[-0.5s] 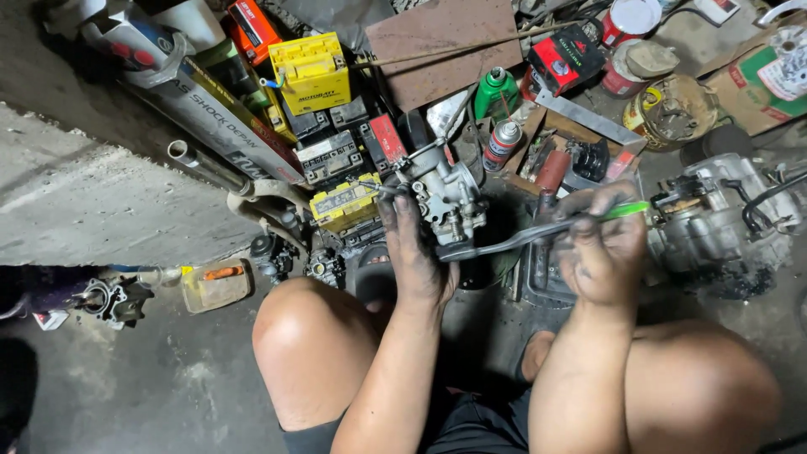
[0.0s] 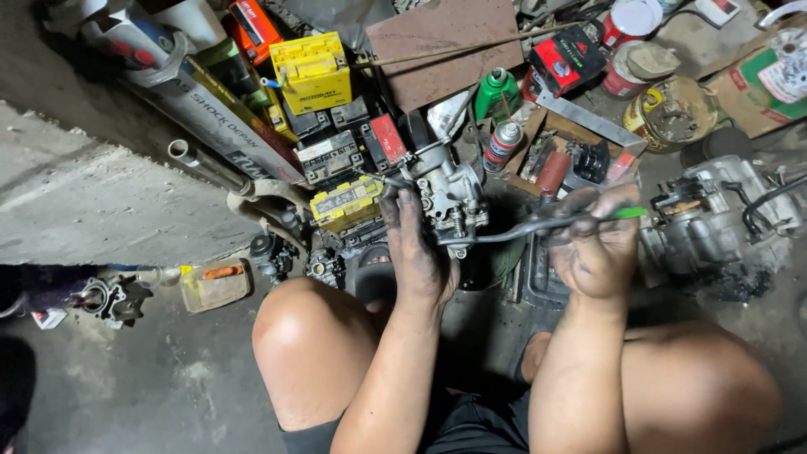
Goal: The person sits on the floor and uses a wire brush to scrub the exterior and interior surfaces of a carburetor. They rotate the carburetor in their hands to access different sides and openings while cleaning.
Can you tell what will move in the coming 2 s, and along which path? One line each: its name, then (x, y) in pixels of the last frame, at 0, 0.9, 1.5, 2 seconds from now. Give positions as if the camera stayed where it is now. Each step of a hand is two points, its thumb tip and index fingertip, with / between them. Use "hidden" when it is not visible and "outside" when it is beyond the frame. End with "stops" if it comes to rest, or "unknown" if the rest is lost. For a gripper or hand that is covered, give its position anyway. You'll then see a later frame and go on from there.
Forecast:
gray brush with green handle tip: (542, 224) (568, 216) (598, 226) (549, 218)
left hand: (412, 184)/(403, 162) (410, 196)/(415, 173) (429, 197)/(407, 171) (418, 196)/(389, 192)
right hand: (584, 217)/(605, 211) (608, 206)/(629, 196) (654, 215)/(675, 206) (597, 215)/(621, 214)

